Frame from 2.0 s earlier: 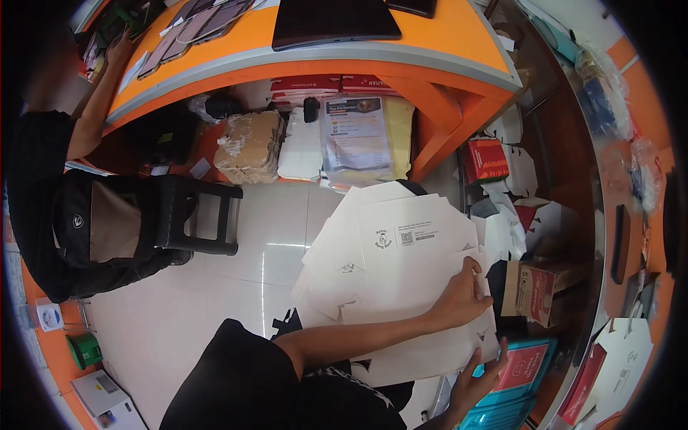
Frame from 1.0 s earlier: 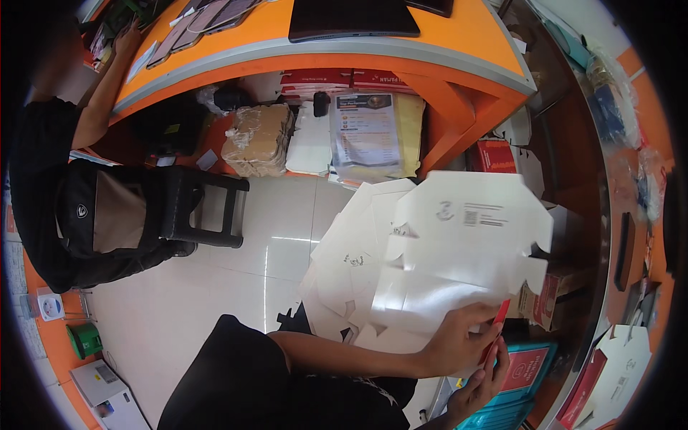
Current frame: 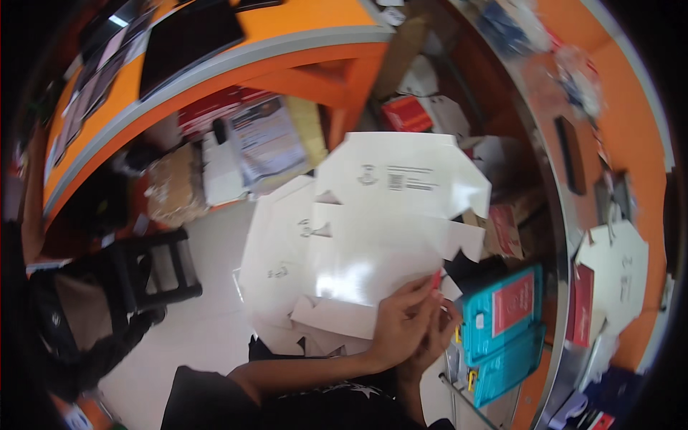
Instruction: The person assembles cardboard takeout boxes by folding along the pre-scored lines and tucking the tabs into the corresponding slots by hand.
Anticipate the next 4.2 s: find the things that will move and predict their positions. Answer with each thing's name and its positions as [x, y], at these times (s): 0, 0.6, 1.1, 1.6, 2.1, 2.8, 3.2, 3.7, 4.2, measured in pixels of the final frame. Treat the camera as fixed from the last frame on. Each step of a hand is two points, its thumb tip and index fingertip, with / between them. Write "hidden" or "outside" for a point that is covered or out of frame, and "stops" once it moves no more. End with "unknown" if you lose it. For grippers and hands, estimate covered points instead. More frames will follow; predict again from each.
red and white takeout box: [382, 242] [351, 250] [350, 251] [354, 253] [353, 253] [332, 261] [375, 244] [517, 251] [625, 263]
left hand: [437, 297]/[438, 277] [400, 317]/[400, 299] [401, 316]/[400, 287] [396, 311]/[397, 290] [398, 311]/[400, 290] [403, 313]/[409, 290] [413, 279]/[427, 268] [554, 323]/[564, 286] [613, 321]/[616, 315]
right hand: [424, 319]/[438, 295] [400, 320]/[428, 270] [428, 241]/[436, 227] [420, 276]/[420, 270] [411, 281]/[413, 273] [401, 299]/[405, 291] [403, 325]/[447, 291] [528, 326]/[599, 320] [590, 331]/[589, 320]

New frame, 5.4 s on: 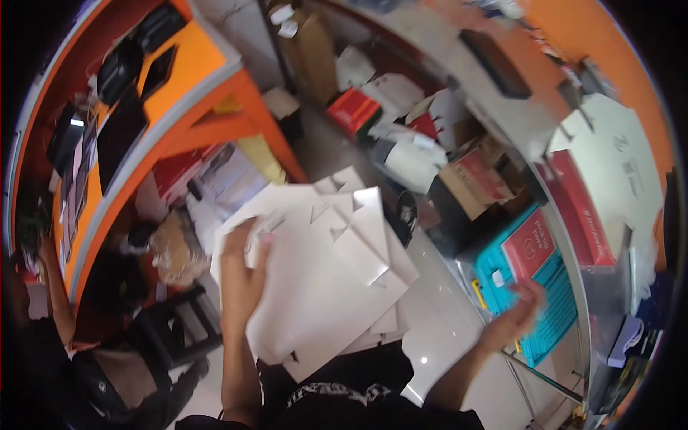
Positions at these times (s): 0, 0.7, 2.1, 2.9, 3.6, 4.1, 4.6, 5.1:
red and white takeout box: [306, 274] [299, 278] [295, 263] [315, 272] [311, 278] [319, 280] [320, 290] [264, 291]
left hand: [271, 241]/[255, 220] [275, 281]/[260, 262] [355, 295]/[353, 276] [368, 317]/[362, 292] [369, 312]/[361, 287] [367, 316]/[364, 285] [364, 320]/[363, 290] [304, 305]/[300, 285]
right hand: [522, 298]/[523, 278] [374, 285]/[370, 275] [350, 290]/[366, 258] [370, 267]/[369, 259] [356, 279]/[357, 273] [364, 290]/[366, 285] [367, 303]/[366, 301] [317, 325]/[334, 286]

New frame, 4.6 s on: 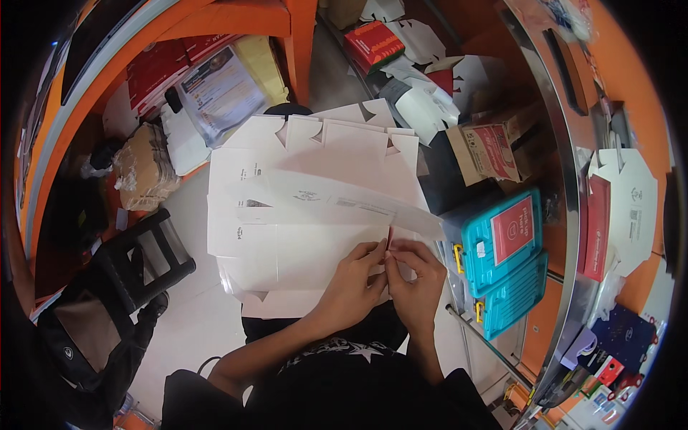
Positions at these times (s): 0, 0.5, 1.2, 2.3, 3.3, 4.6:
red and white takeout box: [328, 228] [330, 240] [659, 258] [624, 217] [621, 212] [616, 222]
red and white takeout box: [323, 156] [323, 156] [323, 156] [323, 156] [323, 156] [305, 204]
left hand: [384, 274]/[387, 240] [349, 258]/[347, 230] [627, 279]/[631, 253] [598, 253]/[594, 235] [591, 243]/[587, 223] [235, 213]/[200, 192]
right hand: [392, 256]/[390, 253] [379, 290]/[417, 246] [615, 265]/[638, 260] [605, 263]/[597, 243] [604, 256]/[599, 239] [398, 214]/[425, 191]

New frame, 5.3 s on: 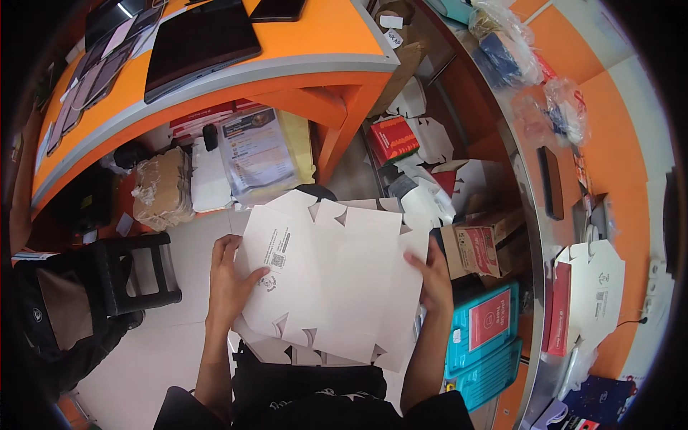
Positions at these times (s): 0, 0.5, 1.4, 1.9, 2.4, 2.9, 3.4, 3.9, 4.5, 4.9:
red and white takeout box: [328, 279] [366, 243] [372, 242] [371, 231] [416, 238] [353, 236] [399, 233] [310, 263] [345, 266] [339, 275]
left hand: [263, 272]/[241, 242] [366, 281]/[371, 254] [396, 305]/[403, 304] [386, 279]/[378, 279] [409, 293]/[398, 264] [358, 261]/[356, 241] [306, 277]/[287, 231] [372, 331]/[369, 295] [376, 343]/[381, 317] [381, 334]/[384, 309]
right hand: [402, 258]/[412, 234] [436, 293]/[450, 277] [381, 327]/[405, 298] [370, 319]/[413, 295] [425, 292]/[426, 265] [422, 282]/[394, 267] [434, 303]/[429, 282] [406, 308]/[368, 298] [416, 280]/[418, 273] [403, 295]/[408, 287]

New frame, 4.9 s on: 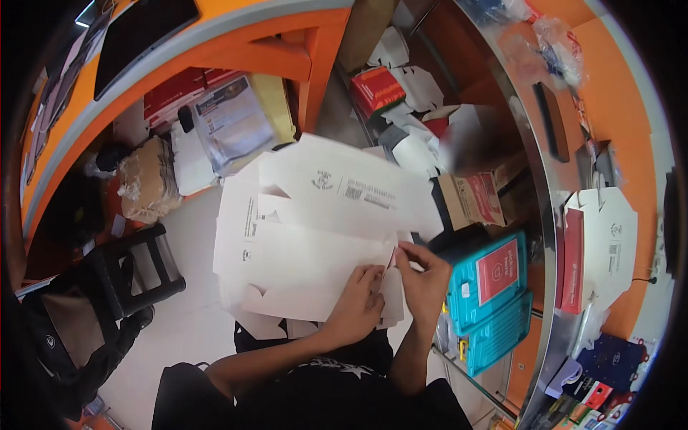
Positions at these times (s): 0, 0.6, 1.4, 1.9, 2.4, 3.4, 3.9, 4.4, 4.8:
red and white takeout box: [328, 236] [337, 236] [345, 254] [405, 267] [583, 213] [584, 245] [586, 245] [587, 237] [580, 238]
left hand: [380, 297]/[380, 269] [380, 299]/[384, 272] [395, 314]/[403, 293] [440, 323]/[466, 306] [609, 282]/[603, 277] [583, 303]/[577, 293] [571, 233]/[562, 201] [582, 192]/[573, 187] [552, 196]/[549, 178]
right hand: [399, 252]/[403, 242] [390, 255]/[393, 249] [395, 291]/[409, 275] [431, 326]/[495, 287] [592, 347]/[603, 334] [585, 307]/[581, 292] [583, 299]/[583, 287] stops

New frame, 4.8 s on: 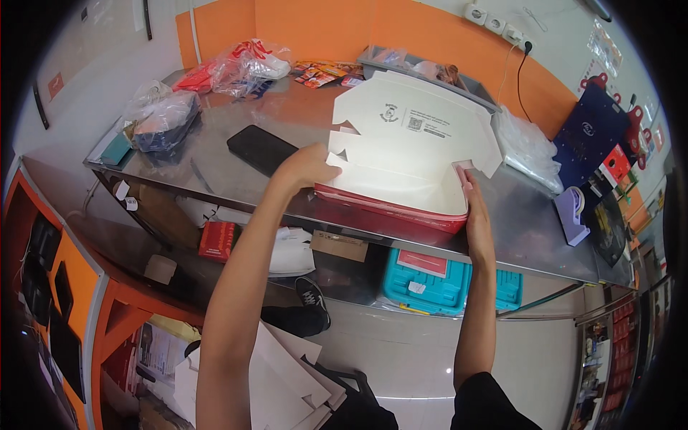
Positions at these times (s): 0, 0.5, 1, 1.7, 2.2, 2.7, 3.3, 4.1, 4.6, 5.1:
red and white takeout box: [406, 156] [413, 156] [406, 157] [404, 153] [414, 160] [370, 173] stops
red and white takeout box: [274, 387] [274, 387] [274, 387] [274, 387] [274, 387] [197, 396] [237, 389] [215, 379] [223, 369] [250, 376]
left hand: [338, 178]/[328, 167] [404, 221]/[393, 184] [441, 241]/[448, 217] [190, 388]/[161, 354] [209, 409]/[180, 407] [208, 417]/[183, 414] [196, 416]/[173, 408] [216, 393]/[225, 383] [246, 391]/[253, 380] [279, 392]/[275, 379]
right hand: [472, 182]/[464, 172] [484, 183]/[461, 174] [480, 183]/[457, 177] [451, 185]/[460, 179] [457, 188]/[469, 179] [359, 297]/[352, 284] [282, 345]/[280, 310] [290, 422]/[253, 405] [272, 404]/[250, 381] [278, 358]/[267, 338]

